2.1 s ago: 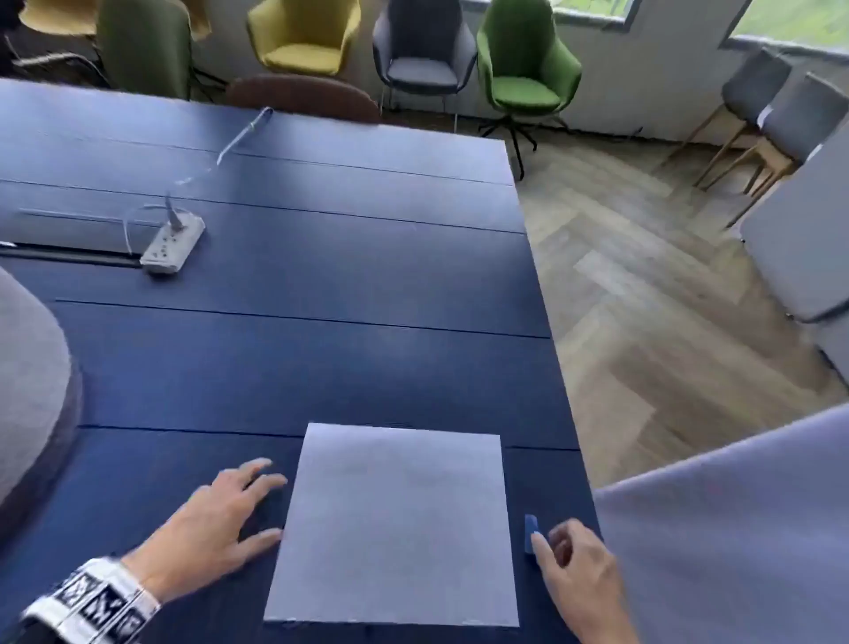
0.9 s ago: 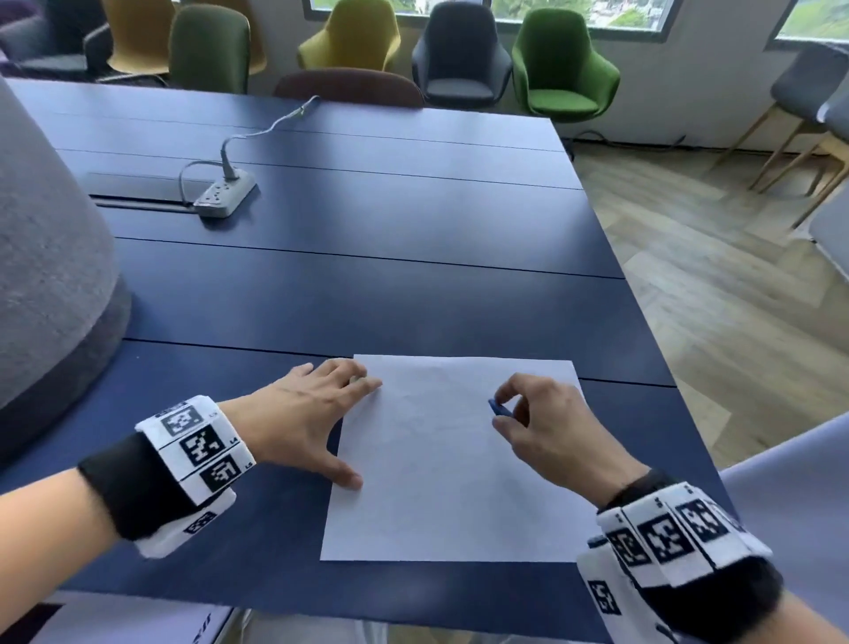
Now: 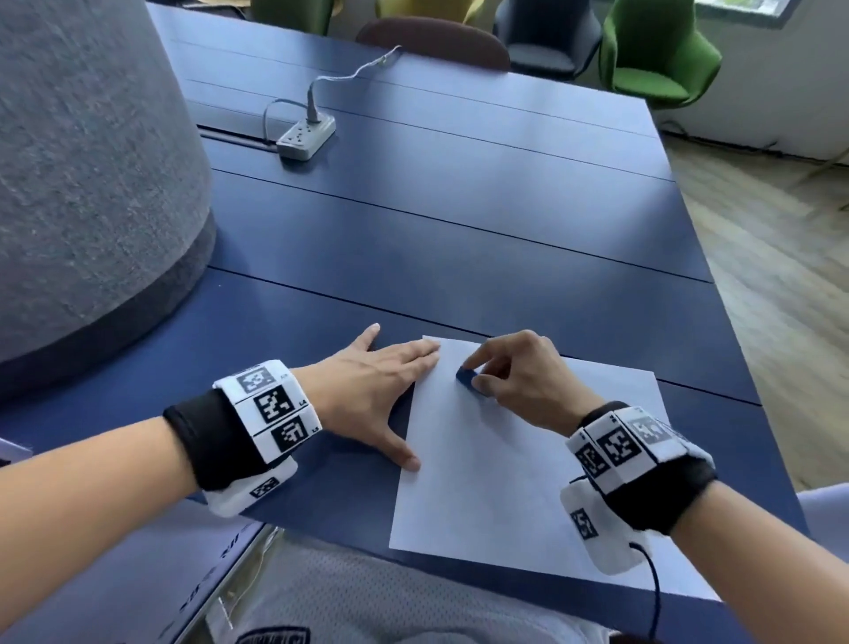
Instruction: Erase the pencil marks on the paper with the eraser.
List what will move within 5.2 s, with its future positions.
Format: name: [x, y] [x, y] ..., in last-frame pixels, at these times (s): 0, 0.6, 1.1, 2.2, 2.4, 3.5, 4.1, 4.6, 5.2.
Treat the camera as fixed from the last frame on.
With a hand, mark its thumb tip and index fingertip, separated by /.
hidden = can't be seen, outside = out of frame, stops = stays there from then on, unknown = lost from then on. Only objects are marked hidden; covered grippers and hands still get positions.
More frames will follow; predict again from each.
small blue eraser: [468, 378] [464, 358] [453, 364] [445, 389] [439, 414] [430, 510] [426, 501] [444, 407] [448, 386]
left hand: [422, 466]/[440, 344] [412, 465]/[438, 343] [411, 464]/[441, 343] [407, 470]/[437, 349] stops
right hand: [479, 381]/[464, 376] [472, 359]/[460, 351] [462, 361]/[448, 358] [457, 388]/[438, 383] [455, 409]/[434, 405] [444, 498]/[416, 503] [441, 495]/[416, 500] [458, 400]/[440, 401] [462, 385]/[449, 385]

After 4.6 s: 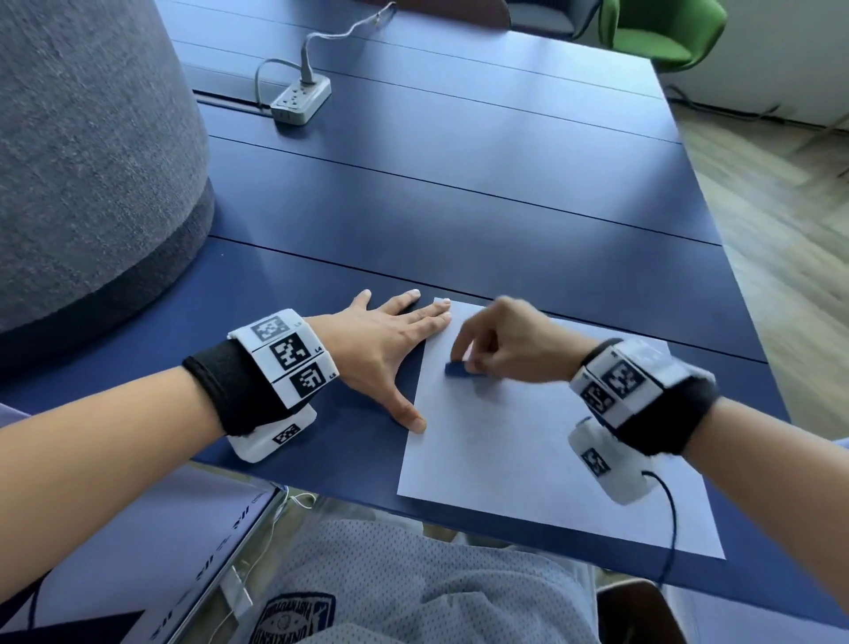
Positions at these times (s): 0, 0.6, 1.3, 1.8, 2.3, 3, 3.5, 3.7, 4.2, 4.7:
small blue eraser: [458, 369] [461, 350] [458, 360] [488, 324] [492, 317] [452, 363] [453, 361] [452, 404] [447, 414] [439, 436]
right hand: [472, 363]/[454, 363] [475, 348]/[462, 348] [473, 359]/[460, 359] [495, 321]/[488, 320] [495, 312]/[491, 313] [468, 360]/[453, 362] [471, 355]/[450, 356] [467, 395]/[448, 397] [466, 405]/[443, 408] [456, 430]/[431, 432]

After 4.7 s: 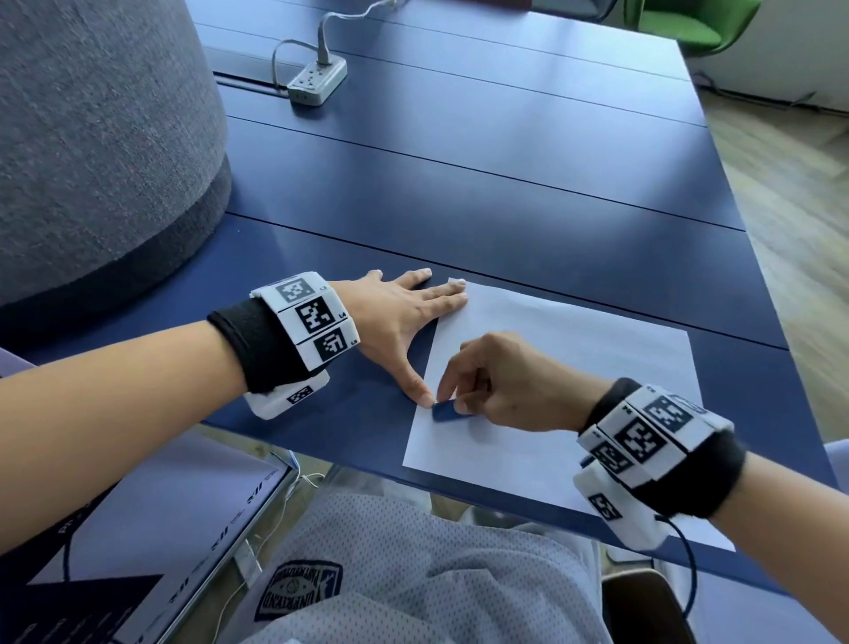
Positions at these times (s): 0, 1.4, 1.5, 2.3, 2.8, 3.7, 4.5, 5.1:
small blue eraser: [447, 410] [477, 347] [495, 313] [464, 338] [480, 302] [477, 340] [462, 436] [476, 455]
right hand: [464, 405]/[439, 406] [491, 343]/[476, 343] [503, 310]/[492, 305] [476, 335]/[460, 333] [488, 298]/[475, 292] [490, 337]/[468, 332] [483, 427]/[448, 432] [491, 444]/[459, 448]

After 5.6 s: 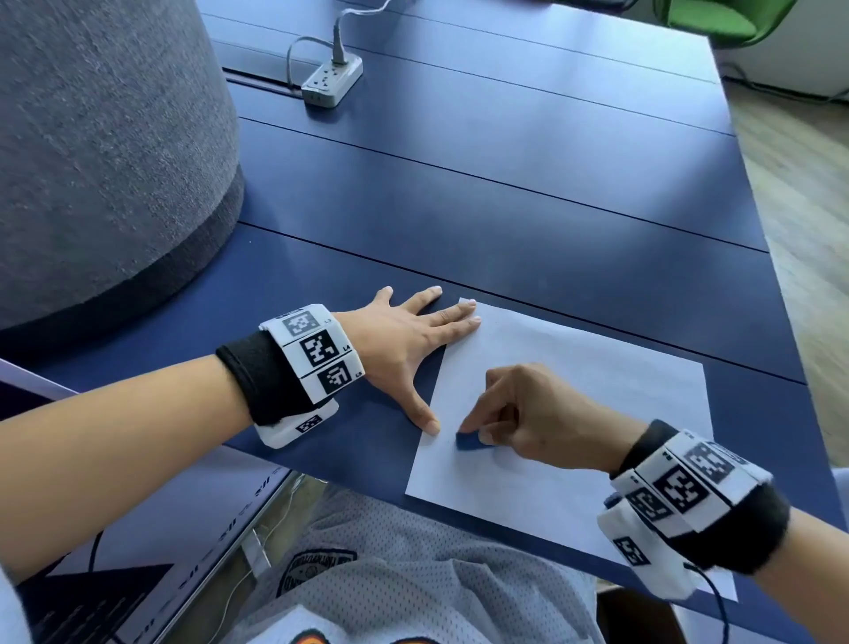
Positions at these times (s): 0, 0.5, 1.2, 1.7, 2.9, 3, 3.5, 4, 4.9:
small blue eraser: [471, 440] [491, 336] [476, 348] [504, 335] [500, 347] [517, 333] [502, 357] [498, 346] [478, 418]
right hand: [486, 434]/[457, 433] [504, 336]/[488, 331] [492, 347]/[472, 341] [521, 332]/[503, 326] [514, 346]/[500, 342] [530, 330]/[514, 327] [514, 357]/[499, 350] [510, 343]/[497, 340] [492, 411]/[469, 408]

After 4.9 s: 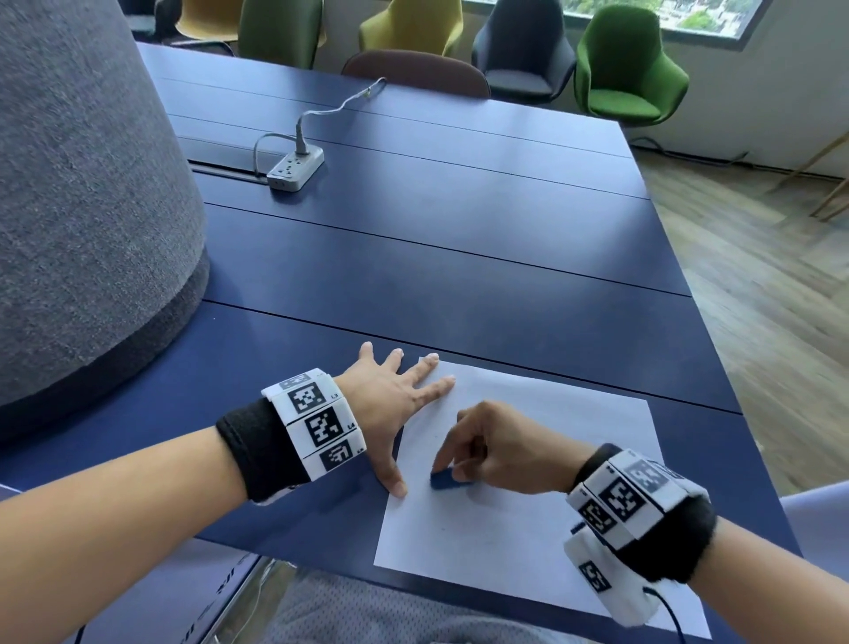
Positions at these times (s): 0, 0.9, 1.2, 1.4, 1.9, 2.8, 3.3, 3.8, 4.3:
small blue eraser: [444, 478] [443, 475] [438, 486] [436, 502] [481, 394] [475, 392] [457, 437] [449, 454] [440, 466]
right hand: [458, 469]/[435, 468] [457, 469]/[434, 468] [457, 481]/[430, 479] [456, 492]/[426, 497] [490, 394]/[479, 386] [487, 391]/[471, 388] [470, 429]/[454, 429] [466, 447]/[450, 449] [457, 461]/[436, 460]

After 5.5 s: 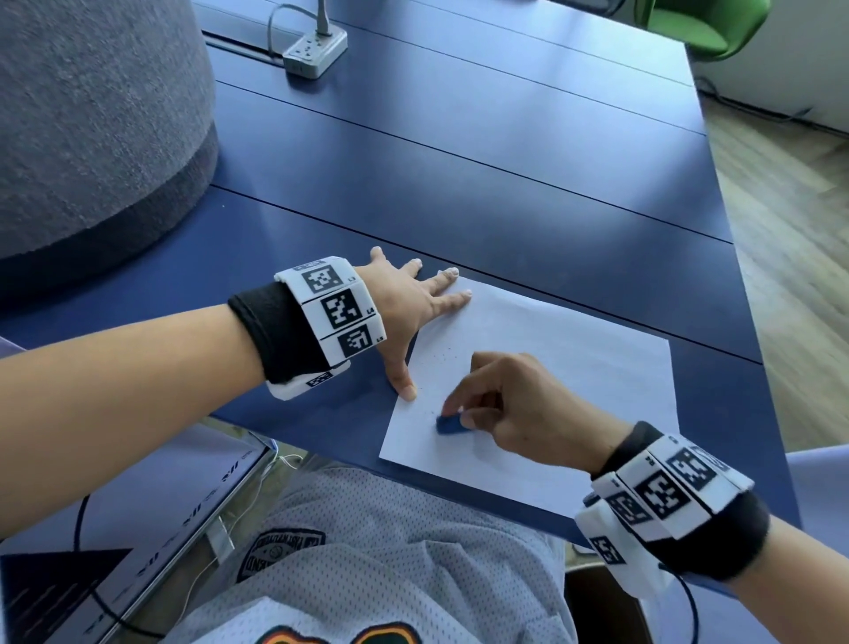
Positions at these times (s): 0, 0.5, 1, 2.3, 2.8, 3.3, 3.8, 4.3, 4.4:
small blue eraser: [451, 424] [462, 341] [490, 309] [486, 304] [486, 323] [472, 331] [477, 339] [470, 356] [472, 358]
right hand: [471, 414]/[441, 415] [480, 339]/[461, 334] [508, 306]/[489, 301] [501, 304]/[485, 300] [502, 320]/[488, 317] [486, 331]/[474, 329] [490, 338]/[472, 334] [487, 352]/[469, 348] [486, 356]/[467, 353]

